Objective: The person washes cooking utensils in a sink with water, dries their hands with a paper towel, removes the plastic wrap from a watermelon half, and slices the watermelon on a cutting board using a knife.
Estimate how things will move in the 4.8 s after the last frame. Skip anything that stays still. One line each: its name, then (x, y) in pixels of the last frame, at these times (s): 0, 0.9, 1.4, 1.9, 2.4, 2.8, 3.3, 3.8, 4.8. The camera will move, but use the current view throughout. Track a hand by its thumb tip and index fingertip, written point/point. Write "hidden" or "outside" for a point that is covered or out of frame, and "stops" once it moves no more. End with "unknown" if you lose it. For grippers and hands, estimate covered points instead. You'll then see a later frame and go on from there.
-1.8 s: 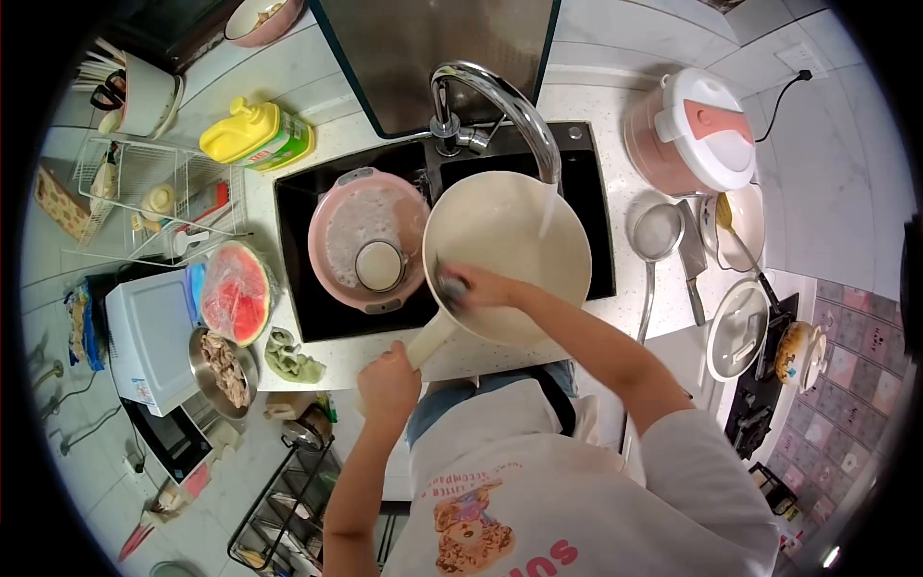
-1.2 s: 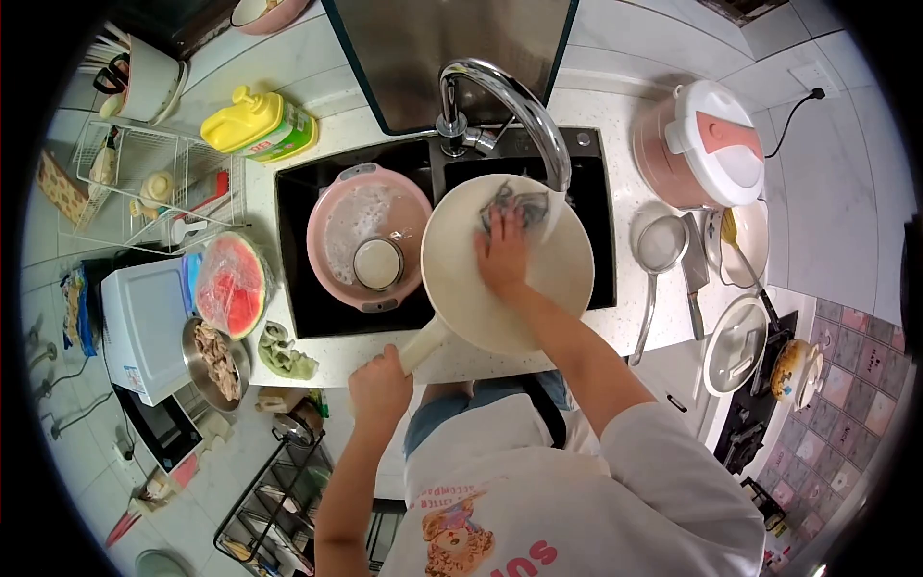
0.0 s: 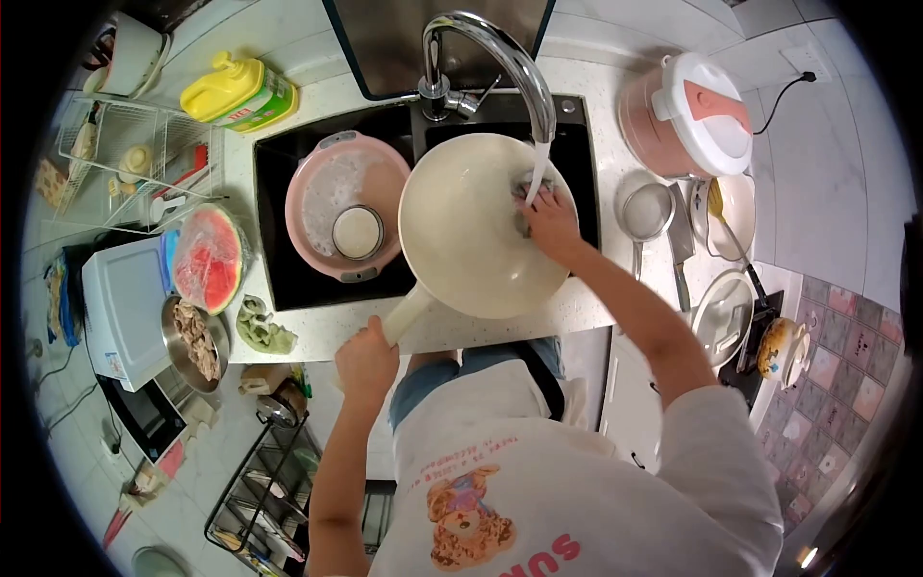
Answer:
cream wok with long handle: (487, 225) (490, 222) (490, 220) (491, 219) (492, 218) (493, 221) (496, 223) (497, 225) (532, 238)
gray dishcloth: (532, 202) (477, 197) (475, 196) (475, 196) (484, 185) (517, 202) (559, 243) (632, 270) (630, 295)
left hand: (389, 344)/(377, 335) (392, 344)/(379, 337) (393, 342)/(382, 335) (393, 340)/(382, 333) (394, 340)/(383, 333) (394, 341)/(383, 334) (392, 340)/(383, 333) (392, 342)/(382, 333) (419, 355)/(411, 338)
right hand: (531, 221)/(516, 200) (478, 178)/(486, 176) (493, 190)/(500, 165) (488, 117)/(490, 105) (477, 200)/(491, 192) (513, 180)/(499, 167) (555, 194)/(551, 209) (610, 259)/(630, 255) (621, 206)/(627, 219)

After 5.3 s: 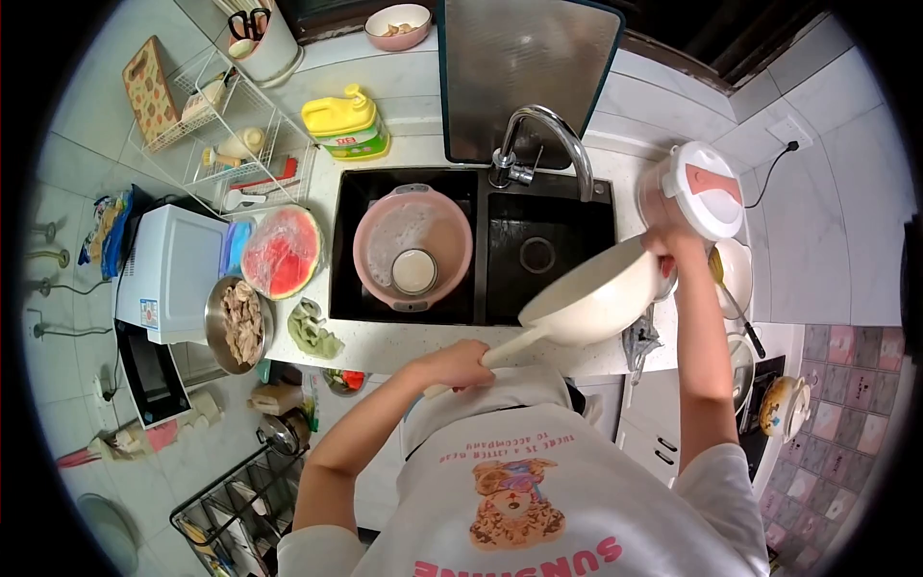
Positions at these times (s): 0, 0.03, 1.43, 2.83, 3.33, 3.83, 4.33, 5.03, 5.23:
cream wok with long handle: (594, 293) (589, 289) (548, 270) (545, 233) stops
white paper towel: hidden hidden hidden hidden hidden hidden hidden (195, 255) (174, 240)
left hand: (491, 377)/(481, 372) (490, 374)/(480, 369) (473, 322)/(463, 304) (363, 487)/(361, 474) (328, 531)/(331, 523) (257, 481)/(261, 475) (259, 454)/(265, 450) (243, 446)/(249, 443) (220, 418)/(224, 413)
right hand: (649, 245)/(656, 260) (648, 249)/(655, 263) (597, 301)/(599, 303) (394, 416)/(375, 393) (301, 396)/(294, 384) (233, 250)/(228, 251) (242, 249)/(245, 250) (196, 242)/(197, 235) (165, 220)/(168, 212)

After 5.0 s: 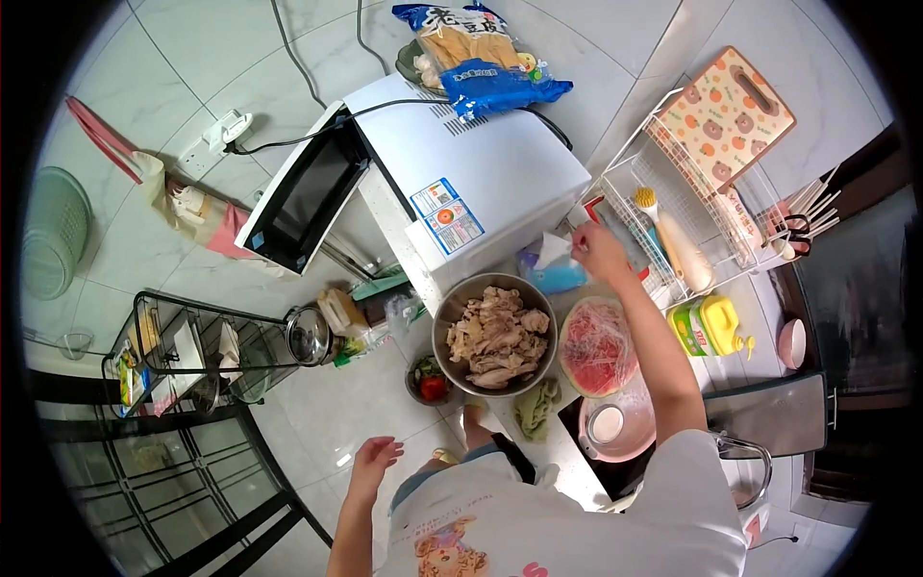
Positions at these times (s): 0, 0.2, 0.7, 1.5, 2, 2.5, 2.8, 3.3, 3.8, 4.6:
white paper towel: (554, 250) (586, 236) (469, 432) (493, 464) (460, 575) (488, 517) (566, 453) (389, 496) (468, 452) (348, 486)
left hand: (392, 445)/(393, 440) (414, 417)/(416, 409) (403, 430)/(461, 359) (425, 445)/(388, 392) (342, 554)/(379, 472) (488, 519)/(430, 540) (463, 560)/(422, 475) (354, 430)/(410, 407) (446, 437)/(469, 423) (332, 465)/(340, 477)
right hand: (573, 248)/(579, 244) (608, 215)/(616, 212) (506, 442)/(493, 418) (556, 460)/(514, 405) (423, 510)/(337, 487) (509, 492)/(436, 444) (593, 484)/(531, 371) (460, 500)/(368, 459) (478, 352)/(472, 335) (603, 238)/(603, 234)

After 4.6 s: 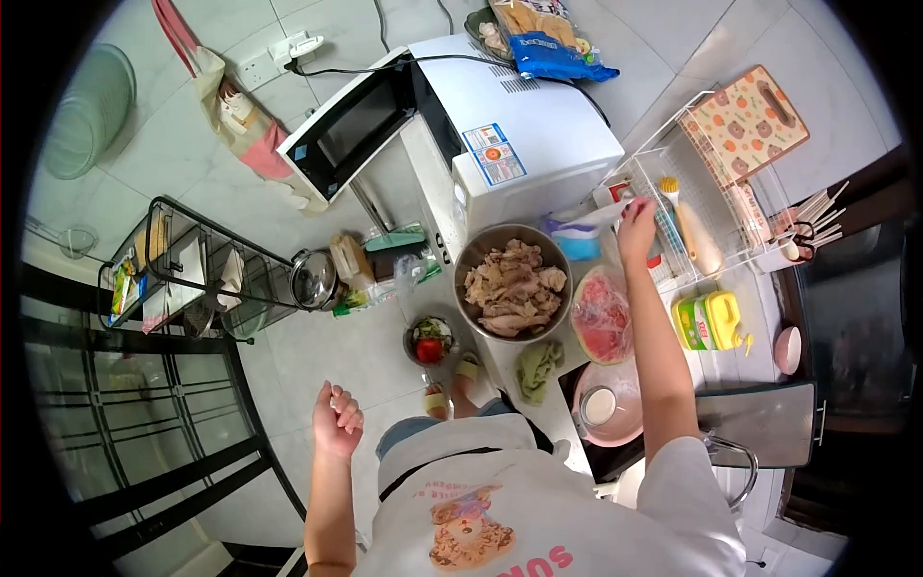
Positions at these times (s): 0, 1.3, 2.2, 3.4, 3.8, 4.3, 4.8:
white paper towel: (340, 408) hidden hidden (408, 404) hidden hidden hidden
white paper towel: (598, 218) (535, 441) (544, 455) (408, 377) (371, 383) (402, 419) (420, 353)
left hand: (327, 384)/(334, 395) (367, 380)/(370, 400) (368, 383)/(374, 397) (394, 388)/(416, 366) (360, 386)/(395, 375) (404, 399)/(424, 402) (416, 337)/(407, 348)
right hand: (629, 206)/(629, 204) (690, 447)/(686, 373) (653, 436)/(646, 387) (457, 378)/(443, 353) (391, 402)/(378, 365) (411, 419)/(403, 395) (526, 525)/(532, 517)

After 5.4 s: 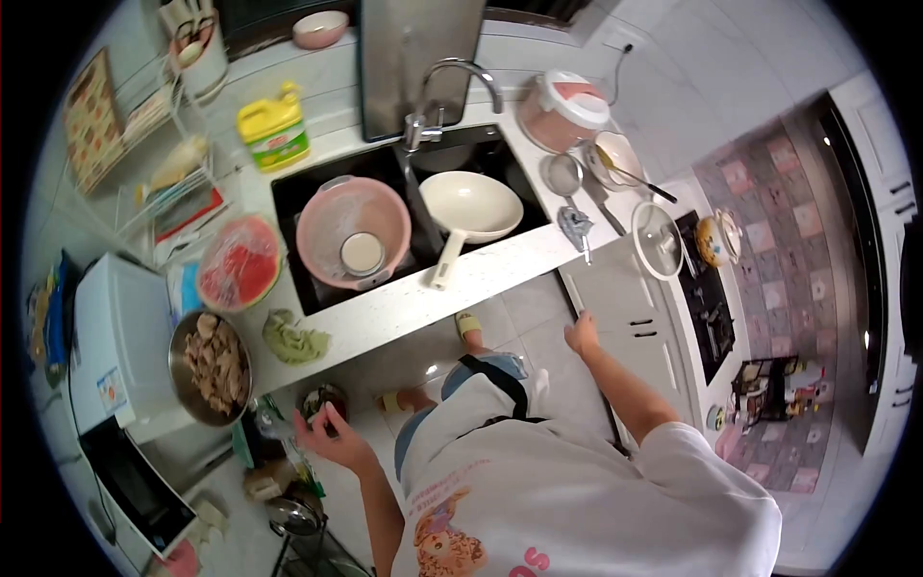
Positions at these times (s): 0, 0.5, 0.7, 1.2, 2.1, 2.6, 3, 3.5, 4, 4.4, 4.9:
cream wok with long handle: (470, 206) (470, 206) (470, 206) (470, 206) (486, 193) (537, 165) (544, 172) (561, 183) (691, 251) (740, 343) (746, 333)
gray dishcloth: (574, 225) (574, 225) (571, 222) (566, 228) (556, 229) stops
left hand: (328, 411)/(302, 409) (375, 324)/(350, 314) (441, 324)/(407, 309) (444, 336)/(424, 334) (473, 233)/(464, 232) (511, 253)/(508, 245) (549, 291)/(538, 276) (573, 327)/(557, 303) (648, 324)/(649, 300) (714, 389)/(713, 372) (729, 370)/(729, 358)
right hand: (566, 325)/(579, 311) (586, 255)/(587, 237) (577, 236)/(587, 212) (571, 225)/(573, 224) (584, 273)/(585, 266) (597, 262)/(597, 257) (594, 252)/(597, 249) (592, 231)/(603, 230) (681, 312)/(661, 311) (721, 373)/(714, 369) (735, 359)/(729, 357)

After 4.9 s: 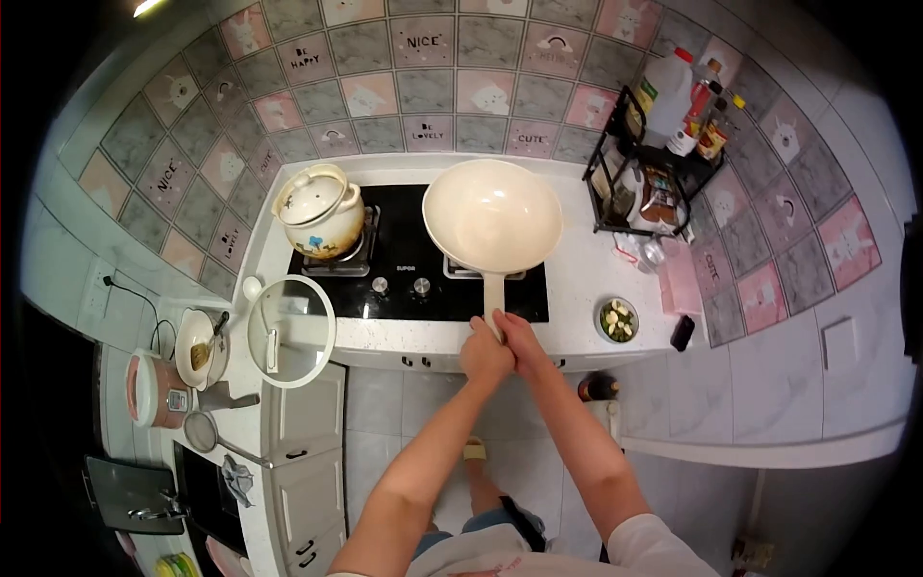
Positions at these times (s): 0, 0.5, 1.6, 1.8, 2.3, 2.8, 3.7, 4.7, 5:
cream wok with long handle: (492, 215) (485, 215) (481, 210) (481, 210) (485, 214) (483, 203) (345, 283) hidden hidden
glass lid with cream rim: (291, 332) (291, 332) (281, 327) (334, 304) (483, 206) (481, 195) (341, 275) hidden hidden
metal mesh skimmer: (200, 430) (200, 430) (200, 430) (200, 430) (200, 430) (200, 430) (200, 430) (190, 503) outside
left hand: (503, 340)/(481, 327) (513, 339)/(486, 328) (277, 357)/(266, 362) (315, 341)/(307, 342) (492, 225)/(476, 227) (498, 213)/(474, 210) (248, 502)/(241, 503) (218, 553)/(218, 552) outside
right hand: (495, 309)/(485, 316) (497, 302)/(489, 316) (510, 324)/(529, 317) (515, 324)/(521, 325) (478, 337)/(492, 330) (459, 330)/(476, 328) (256, 415)/(248, 410) (215, 509)/(215, 505) outside

